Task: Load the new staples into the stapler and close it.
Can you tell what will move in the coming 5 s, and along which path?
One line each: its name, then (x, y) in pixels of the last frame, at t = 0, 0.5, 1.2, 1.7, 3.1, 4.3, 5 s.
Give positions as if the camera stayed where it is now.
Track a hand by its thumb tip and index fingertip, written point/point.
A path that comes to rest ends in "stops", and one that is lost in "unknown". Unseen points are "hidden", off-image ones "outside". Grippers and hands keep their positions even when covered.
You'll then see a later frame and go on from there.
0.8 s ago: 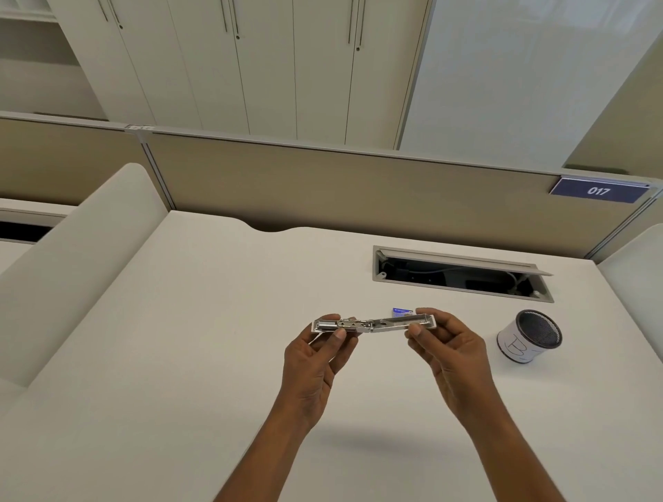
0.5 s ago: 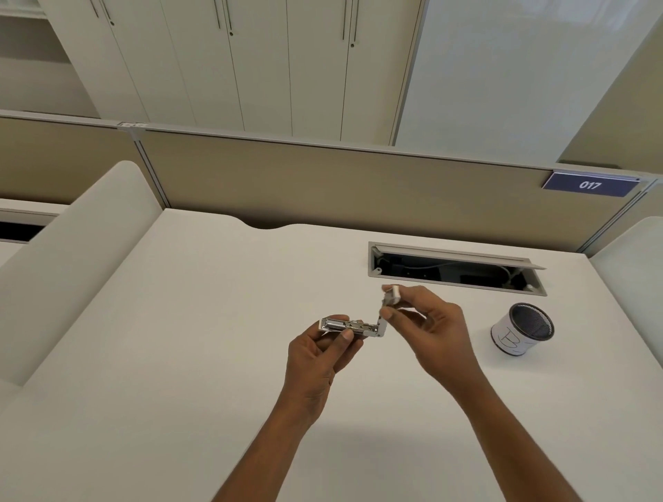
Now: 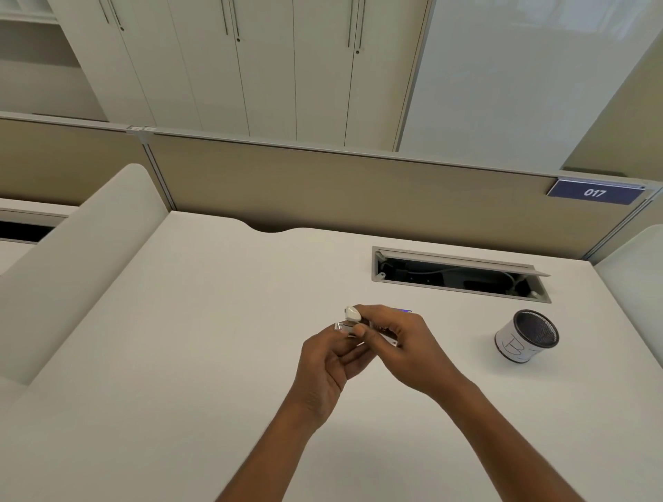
small white and silver stapler: (363, 326) (366, 335) (371, 334) (369, 336) (380, 324) (373, 324) (371, 330)
left hand: (352, 324)/(369, 320) (355, 317)/(371, 337) (368, 331)/(369, 320) (367, 333)/(373, 329) (359, 314)/(365, 313) (338, 333)/(327, 309) (337, 335)/(326, 314)
right hand: (359, 325)/(346, 310) (359, 341)/(362, 317) (367, 338)/(361, 327) (368, 343)/(357, 336) (370, 331)/(369, 321) (370, 326)/(375, 340) (370, 347)/(377, 352)

